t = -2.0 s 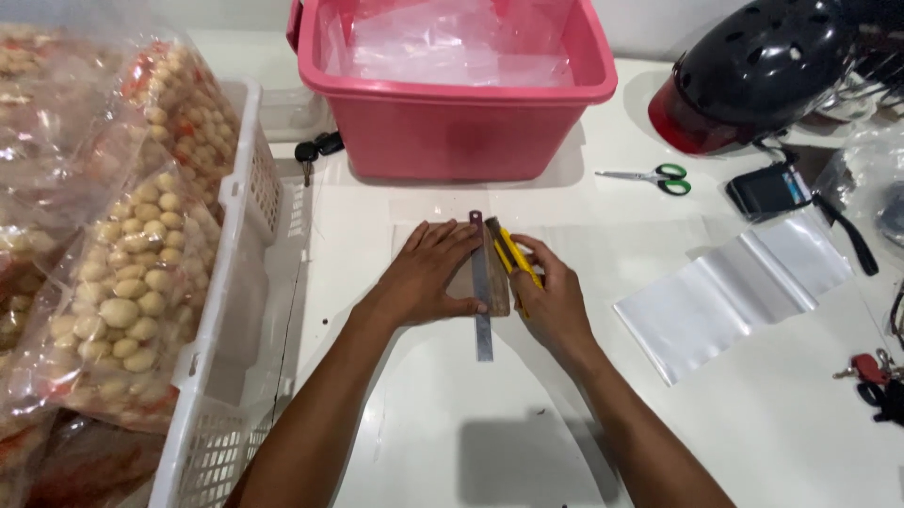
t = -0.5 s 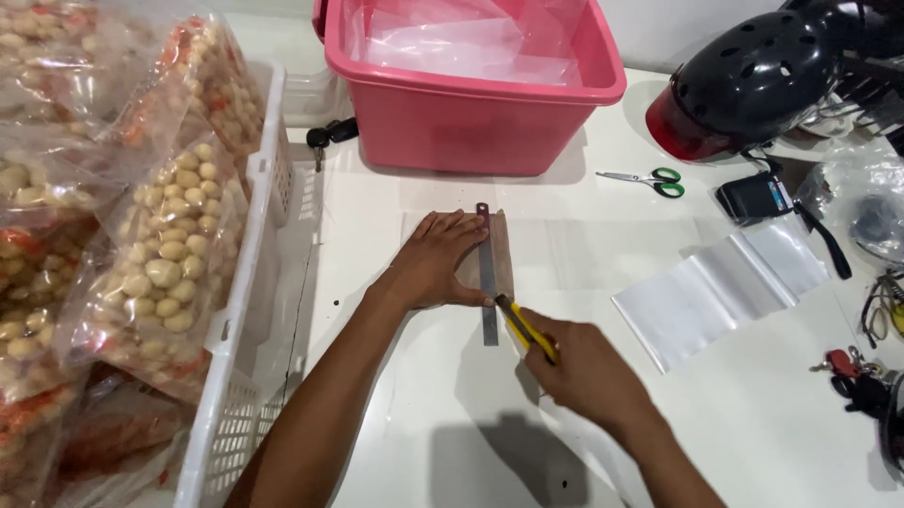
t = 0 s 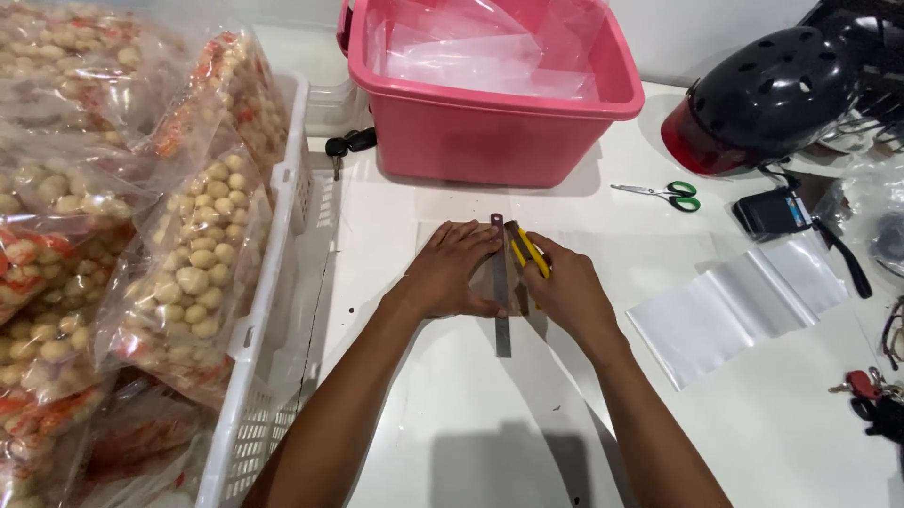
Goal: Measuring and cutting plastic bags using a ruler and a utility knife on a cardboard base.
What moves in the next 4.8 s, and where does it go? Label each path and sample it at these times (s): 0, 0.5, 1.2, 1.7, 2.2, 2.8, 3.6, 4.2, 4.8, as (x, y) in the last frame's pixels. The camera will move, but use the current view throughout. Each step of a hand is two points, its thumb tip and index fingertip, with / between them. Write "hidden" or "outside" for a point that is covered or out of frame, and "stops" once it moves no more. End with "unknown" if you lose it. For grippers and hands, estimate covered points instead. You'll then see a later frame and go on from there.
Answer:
yellow utility knife: (530, 253) (528, 253) (521, 261) (561, 249) (566, 239) (567, 236) (514, 250) (509, 258) (534, 270)
left hand: (508, 316)/(501, 242) (507, 316)/(500, 244) (506, 317)/(499, 243) (504, 315)/(501, 241) (503, 320)/(497, 232) (506, 321)/(497, 231) (499, 320)/(485, 241) stops
right hand: (524, 270)/(525, 241) (526, 268)/(527, 241) (516, 278)/(518, 276) (564, 296)/(542, 263) (536, 271)/(549, 247) (536, 272)/(550, 245) (524, 270)/(520, 230) (512, 272)/(511, 241) (538, 289)/(523, 254)

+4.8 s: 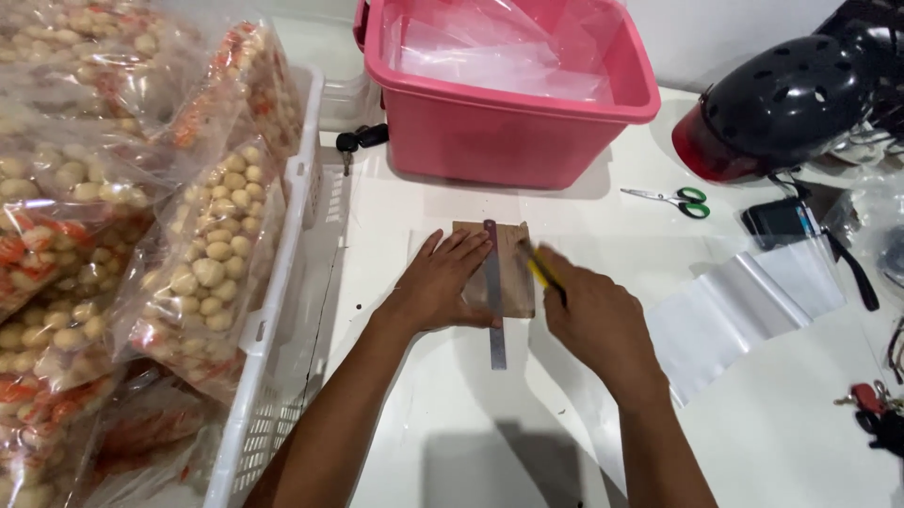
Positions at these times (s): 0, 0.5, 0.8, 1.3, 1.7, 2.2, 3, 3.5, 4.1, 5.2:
yellow utility knife: (545, 275) (585, 241) (622, 243) (622, 238) (618, 234) (629, 255) stops
small clear plastic bag: hidden (454, 273) (454, 273) (442, 260) (443, 226) (514, 247) (500, 243) (508, 241) stops
long clear plastic tubing: (739, 308) (750, 303) (765, 298) (768, 302) (754, 310) stops
left hand: (506, 328)/(493, 246) (503, 334)/(495, 250) (502, 337)/(496, 253) (475, 257)/(464, 210) (459, 230)/(453, 203) (491, 262)/(443, 196) (480, 251)/(454, 197) (482, 243)/(482, 225) (484, 241)/(478, 235) (473, 236)/(472, 219)
right hand: (549, 294)/(534, 258) (549, 278)/(565, 250) (581, 277)/(600, 248) (578, 264)/(605, 243) (559, 254)/(584, 226) (548, 247)/(552, 233) (541, 253)/(545, 237) (542, 244)/(548, 242) (539, 246)/(542, 251) (550, 242)/(558, 242)

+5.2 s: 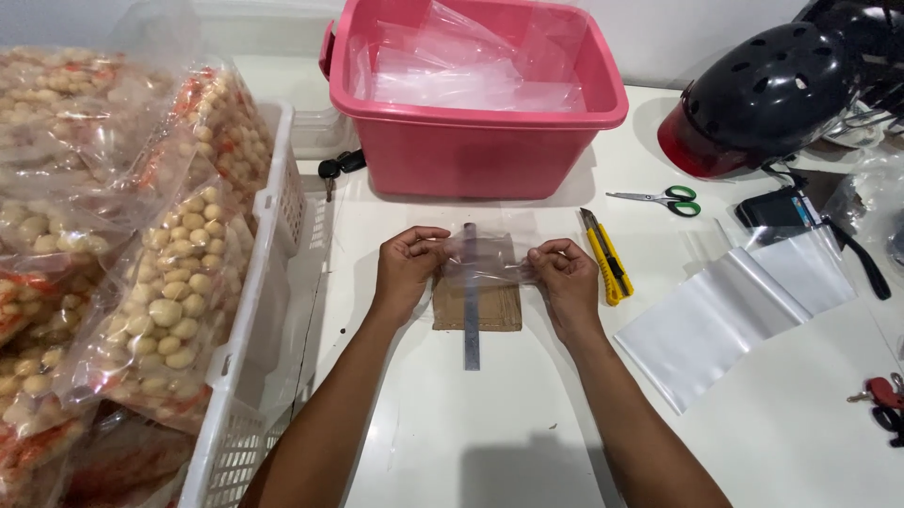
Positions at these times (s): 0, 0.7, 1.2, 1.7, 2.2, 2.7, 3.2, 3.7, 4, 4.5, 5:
small clear plastic bag: (490, 257) (485, 264) (484, 264) (478, 260) (486, 252) (491, 264) (489, 264) (487, 263) (487, 281) (485, 262) (488, 256)
left hand: (451, 251)/(449, 234) (451, 254)/(429, 255) (462, 264)/(455, 224) (443, 244)/(449, 223) (463, 259)/(460, 242) (468, 262)/(467, 250) (469, 262)/(469, 251) (458, 229)/(459, 226) (494, 264)/(504, 261) (466, 226)/(471, 227) (461, 219)/(464, 217)
right hand: (530, 251)/(538, 250) (532, 258)/(513, 259) (497, 296)/(516, 230) (484, 300)/(512, 232) (531, 256)/(522, 244) (514, 268)/(553, 230) (520, 265)/(576, 213) (509, 269)/(550, 218) (499, 271)/(502, 250) (535, 245)/(532, 253) (506, 268)/(510, 244)

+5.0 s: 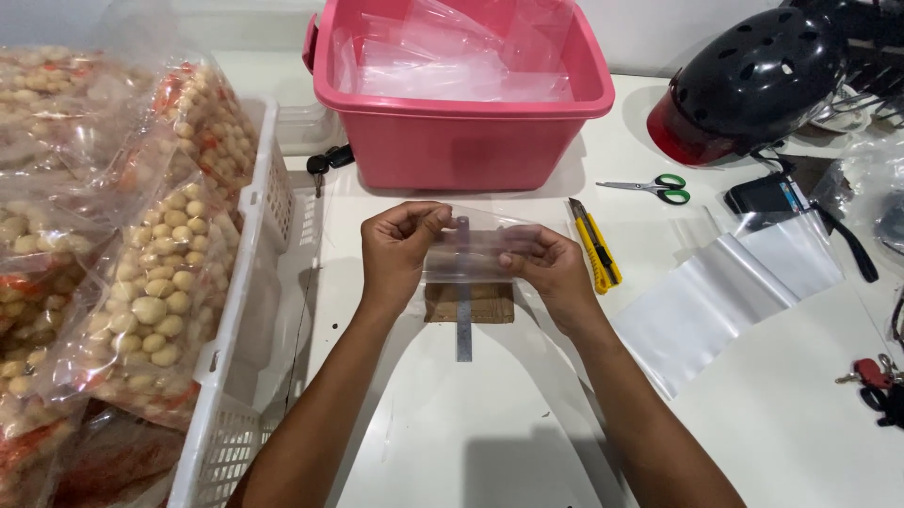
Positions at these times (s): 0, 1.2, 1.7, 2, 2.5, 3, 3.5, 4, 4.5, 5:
steel ruler: (463, 289) (463, 289) (463, 289) (463, 289) (463, 289) (463, 289) (463, 289) (457, 294) (457, 320) (468, 372)
small clear plastic bag: (477, 247) (469, 190) (474, 200) (492, 230) (514, 196) (424, 24) hidden hidden hidden hidden
left hand: (449, 209)/(452, 208) (440, 211)/(447, 214) (445, 216)/(453, 213) (457, 240)/(462, 236) (430, 288)/(411, 250) (446, 304)/(422, 259) (443, 301)/(422, 259) (439, 304)/(431, 268) (438, 295)/(431, 266) (405, 268)/(412, 262)
right hand: (496, 258)/(500, 234) (476, 275)/(459, 235) (542, 231)/(539, 198) (531, 232)/(533, 207) (560, 201)/(567, 196) (470, 8)/outside (541, 96)/(509, 9) (456, 340)/(456, 298) (447, 343)/(456, 328) (456, 341)/(456, 337)

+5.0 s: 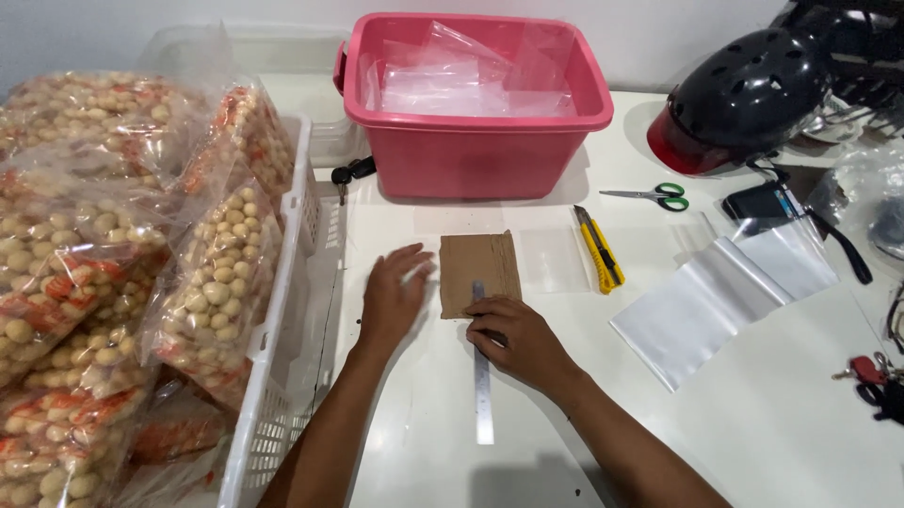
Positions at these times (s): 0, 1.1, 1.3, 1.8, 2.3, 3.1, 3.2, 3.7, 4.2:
long clear plastic tubing: (723, 291) (723, 291) (723, 291) (723, 291) (719, 302) (720, 301) (721, 296) (693, 304) (691, 305)
left hand: (423, 268)/(429, 262) (435, 263)/(441, 269) (455, 286)/(447, 256) (467, 294)/(452, 257) (466, 292)/(454, 258) (470, 297)/(453, 263) (471, 297)/(453, 263) (465, 289)/(454, 263) (463, 290)/(462, 269)
right hand: (470, 335)/(470, 332) (510, 300)/(502, 290) (622, 233)/(631, 230) (824, 260)/(845, 215) (757, 243)/(783, 224) (540, 280)/(545, 267) (545, 270)/(547, 267) (507, 268)/(505, 257) (486, 302)/(476, 273)

